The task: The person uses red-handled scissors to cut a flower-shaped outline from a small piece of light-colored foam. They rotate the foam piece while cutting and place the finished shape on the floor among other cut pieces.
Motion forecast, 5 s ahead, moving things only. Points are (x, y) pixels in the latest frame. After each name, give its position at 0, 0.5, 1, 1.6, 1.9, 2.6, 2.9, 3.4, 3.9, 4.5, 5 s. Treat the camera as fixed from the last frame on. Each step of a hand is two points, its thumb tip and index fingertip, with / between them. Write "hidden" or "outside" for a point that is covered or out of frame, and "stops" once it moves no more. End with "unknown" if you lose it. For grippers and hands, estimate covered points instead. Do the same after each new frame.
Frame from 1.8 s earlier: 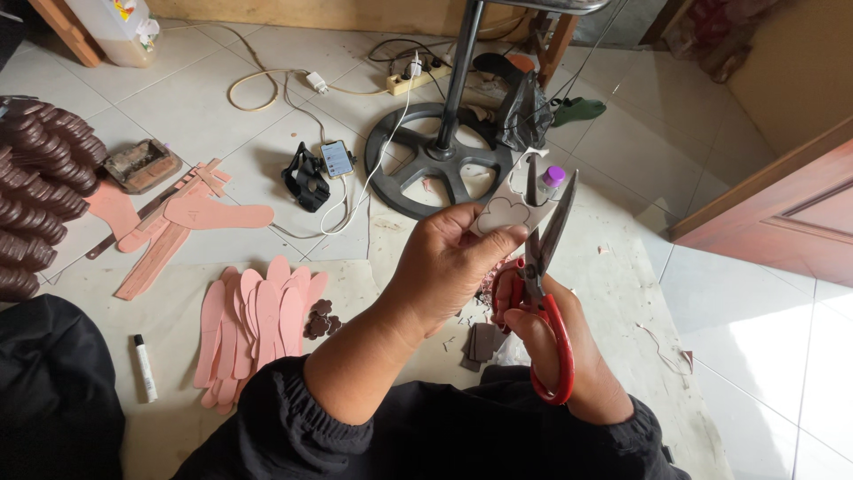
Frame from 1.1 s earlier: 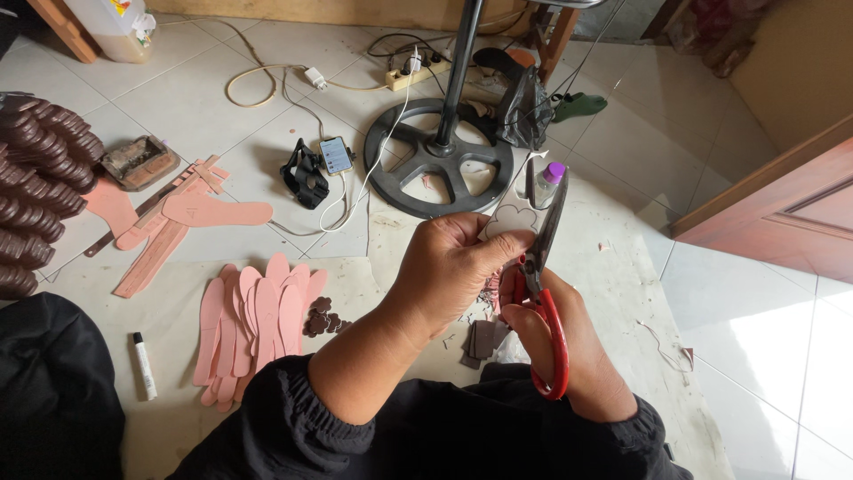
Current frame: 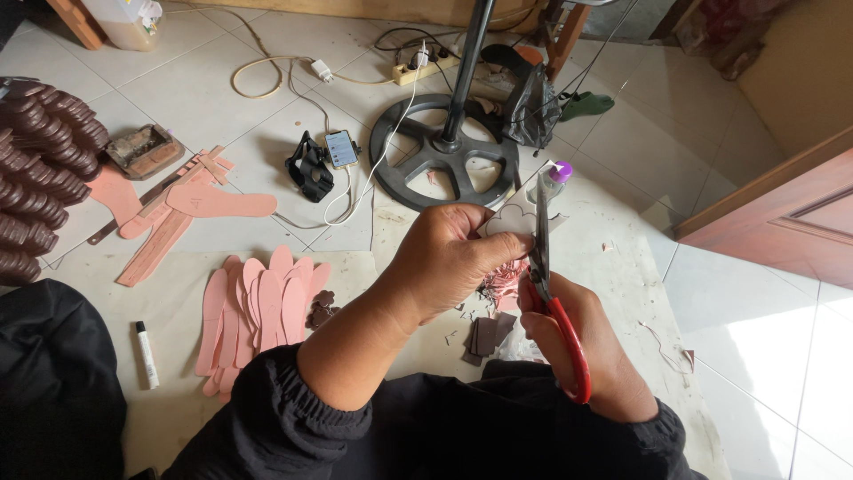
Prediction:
light foam piece with flower outline: (513, 223) (514, 221) (516, 217) (512, 223) (514, 224) (497, 236) (495, 233) (495, 235) (512, 222) (529, 239) (532, 239)
left hand: (521, 241)/(524, 250) (520, 242)/(525, 250) (531, 234)/(525, 250) (522, 242)/(519, 254) (526, 244)/(512, 259) (502, 257)/(500, 263) (500, 256)/(492, 262) (502, 259)/(497, 265) (515, 232)/(512, 226) (536, 247)/(533, 252) (541, 246)/(537, 249)
right hand: (528, 322)/(529, 318) (521, 321)/(513, 307) (518, 315)/(516, 299) (525, 319)/(526, 307) (531, 324)/(538, 318) (526, 337)/(532, 327) (527, 333)/(533, 326) (525, 338)/(531, 331) (529, 328)/(530, 322) (533, 322)/(527, 309) (538, 315)/(542, 313)

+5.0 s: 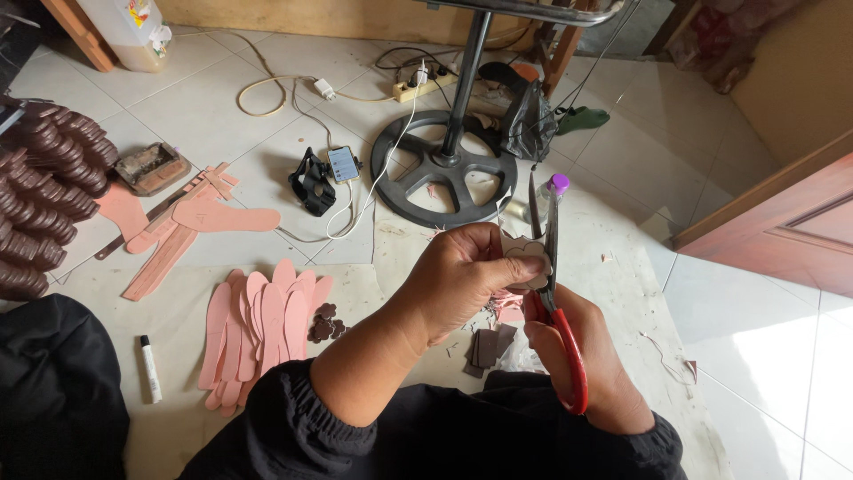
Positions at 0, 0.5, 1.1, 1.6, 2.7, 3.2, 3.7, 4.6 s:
light foam piece with flower outline: (525, 257) (526, 259) (521, 265) (515, 259) (493, 231) (519, 242) stops
left hand: (534, 264)/(531, 266) (529, 256)/(529, 267) (525, 265)/(520, 275) (519, 258)/(518, 263) (507, 243)/(504, 232) (530, 251)/(525, 261) (537, 246)/(531, 262) (532, 247)/(531, 255)
right hand: (533, 330)/(537, 328) (526, 331)/(529, 325) (524, 336)/(526, 329) (524, 338)/(527, 333) (531, 311)/(531, 318) (523, 328)/(519, 326) (530, 326)/(528, 326) (532, 328)/(537, 333)

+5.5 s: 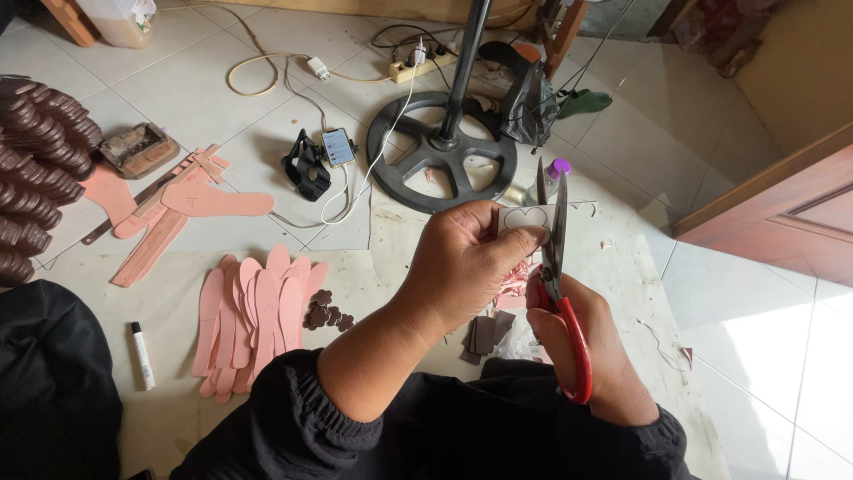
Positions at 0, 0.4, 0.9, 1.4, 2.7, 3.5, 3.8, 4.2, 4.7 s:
light foam piece with flower outline: (524, 221) (529, 213) (526, 213) (524, 217) (527, 214) (526, 221) (525, 218) (530, 235) (536, 235)
left hand: (538, 234)/(534, 240) (544, 229)/(548, 230) (543, 225)/(546, 234) (536, 236)/(529, 250) (535, 238)/(525, 252) (532, 248)/(525, 260) (529, 233)/(529, 232) (534, 244)/(538, 234) (543, 241)/(546, 232)

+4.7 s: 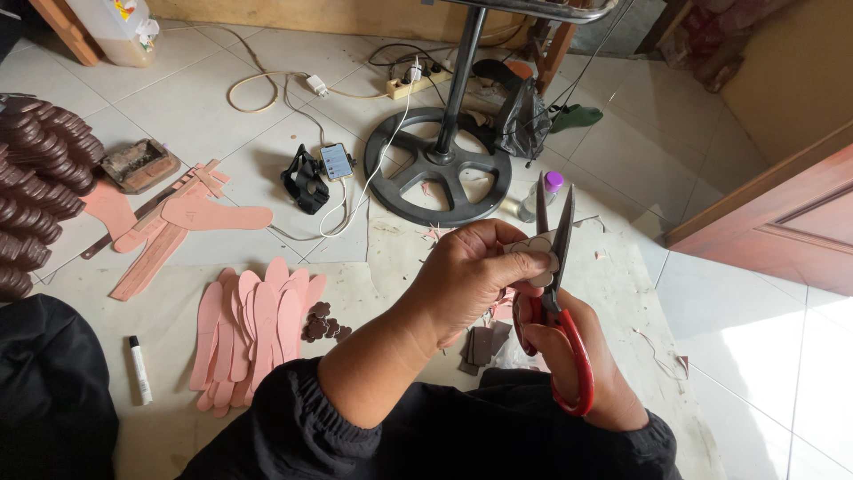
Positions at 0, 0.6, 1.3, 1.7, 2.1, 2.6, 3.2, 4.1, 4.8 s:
red-handled scissors: (550, 296) (545, 294) (542, 299) (536, 303) (547, 294) (550, 297) (568, 288) (584, 295) (537, 297)
light foam piece with flower outline: (532, 253) (524, 251) (515, 252) (504, 249) (520, 238) (526, 240) (513, 232) (521, 287) (516, 228)
left hand: (539, 259)/(541, 250) (529, 250)/(536, 245) (522, 258)/(525, 255) (514, 264)/(515, 257) (533, 254)/(539, 248) (540, 255)/(541, 259) (526, 249)/(527, 239) (526, 314)/(525, 306) (524, 240)/(522, 253)
right hand: (532, 332)/(529, 329) (528, 328)/(530, 331) (527, 336)/(529, 332) (524, 338)/(528, 338) (528, 325)/(530, 332) (532, 328)/(533, 333) (544, 316)/(537, 315) (546, 306)/(541, 307) (516, 325)/(515, 334)

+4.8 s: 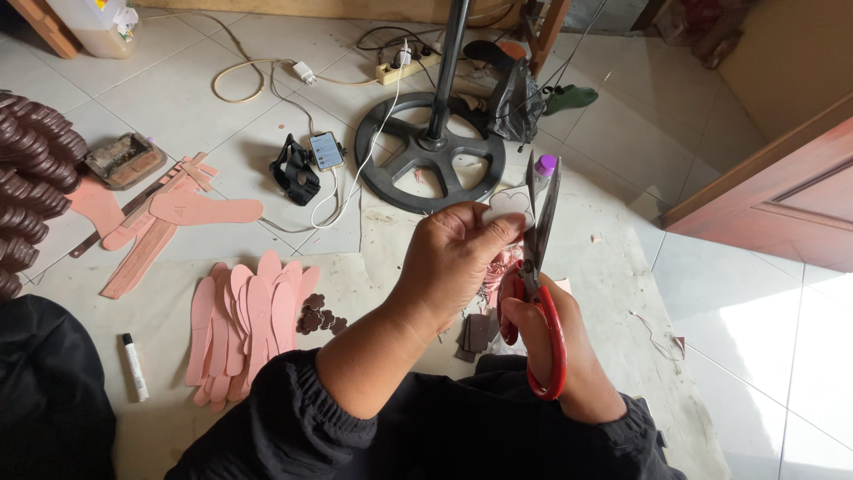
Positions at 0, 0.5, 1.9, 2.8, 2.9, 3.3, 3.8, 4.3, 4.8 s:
light foam piece with flower outline: (508, 208) (513, 205) (512, 215) (515, 224) (515, 224) (505, 231) stops
left hand: (517, 220)/(514, 234) (521, 217)/(518, 235) (521, 229)/(519, 235) (521, 240)/(516, 249) (523, 240)/(520, 250) (516, 246)/(518, 247) (516, 249)/(518, 252) (520, 252)/(519, 256) (515, 238)/(507, 228)
right hand: (511, 307)/(510, 317) (515, 303)/(512, 311) (516, 314)/(519, 318) (519, 320)/(519, 317) (520, 320)/(520, 318) (523, 330)/(526, 323) (525, 334)/(530, 328) (522, 333)/(527, 328) (516, 330)/(518, 325)

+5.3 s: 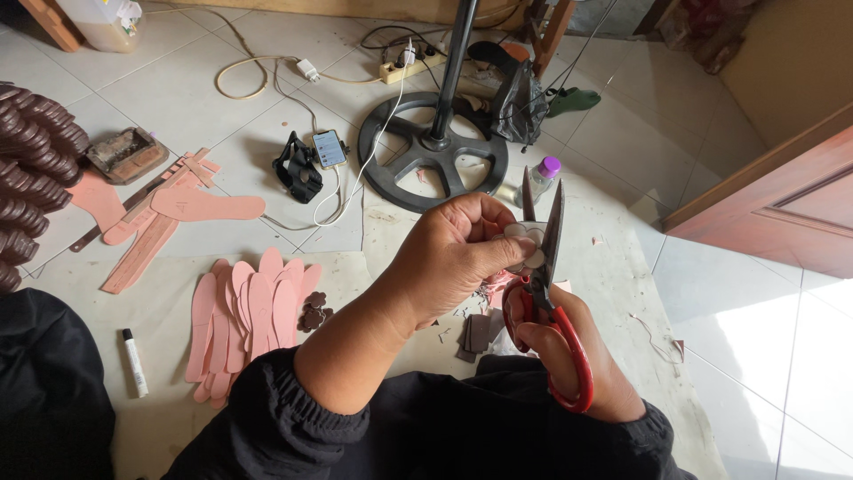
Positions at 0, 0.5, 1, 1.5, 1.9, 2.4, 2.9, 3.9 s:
left hand: (525, 243)/(519, 233) (527, 245)/(529, 242) (534, 252)/(531, 250) (540, 251)/(532, 251) (528, 245)/(537, 237) (526, 238)/(528, 232) (520, 243)/(523, 246) (523, 250)/(523, 253)

